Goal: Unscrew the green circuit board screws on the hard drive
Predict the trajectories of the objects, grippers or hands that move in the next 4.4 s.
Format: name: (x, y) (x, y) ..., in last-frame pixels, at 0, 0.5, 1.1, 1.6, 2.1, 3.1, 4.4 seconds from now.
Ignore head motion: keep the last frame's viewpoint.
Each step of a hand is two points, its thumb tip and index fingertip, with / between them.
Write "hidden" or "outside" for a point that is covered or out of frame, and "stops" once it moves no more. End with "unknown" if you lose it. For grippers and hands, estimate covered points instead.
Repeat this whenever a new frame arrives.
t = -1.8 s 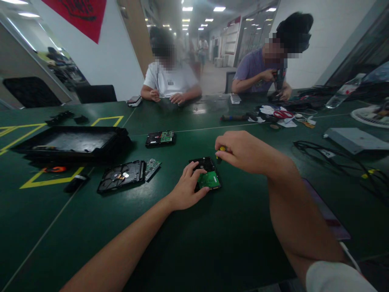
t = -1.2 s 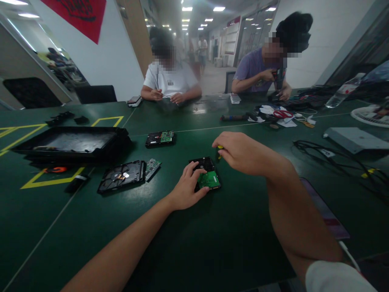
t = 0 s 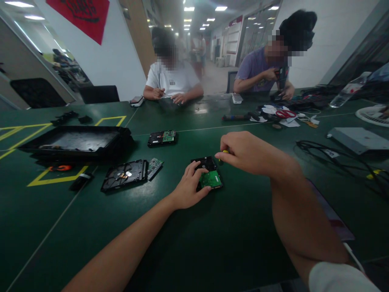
right hand: (220, 154)/(223, 154) (220, 151)/(214, 152) (217, 151)/(218, 153) (220, 155)/(219, 155) (216, 155)/(216, 157) (219, 154)/(218, 156) (221, 157)/(214, 155)

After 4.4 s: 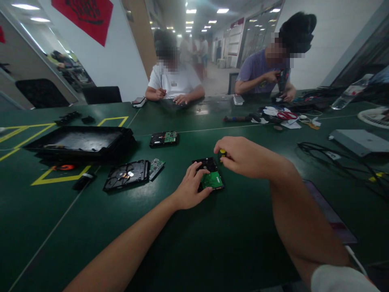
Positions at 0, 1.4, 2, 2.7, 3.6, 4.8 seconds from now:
yellow and black screwdriver: (222, 154) (209, 149) (222, 153) (227, 158) stops
right hand: (222, 157)/(216, 156) (207, 153)/(209, 148) (221, 159)/(222, 148) (226, 165)/(229, 153) (226, 166)/(234, 153) (226, 167)/(236, 152)

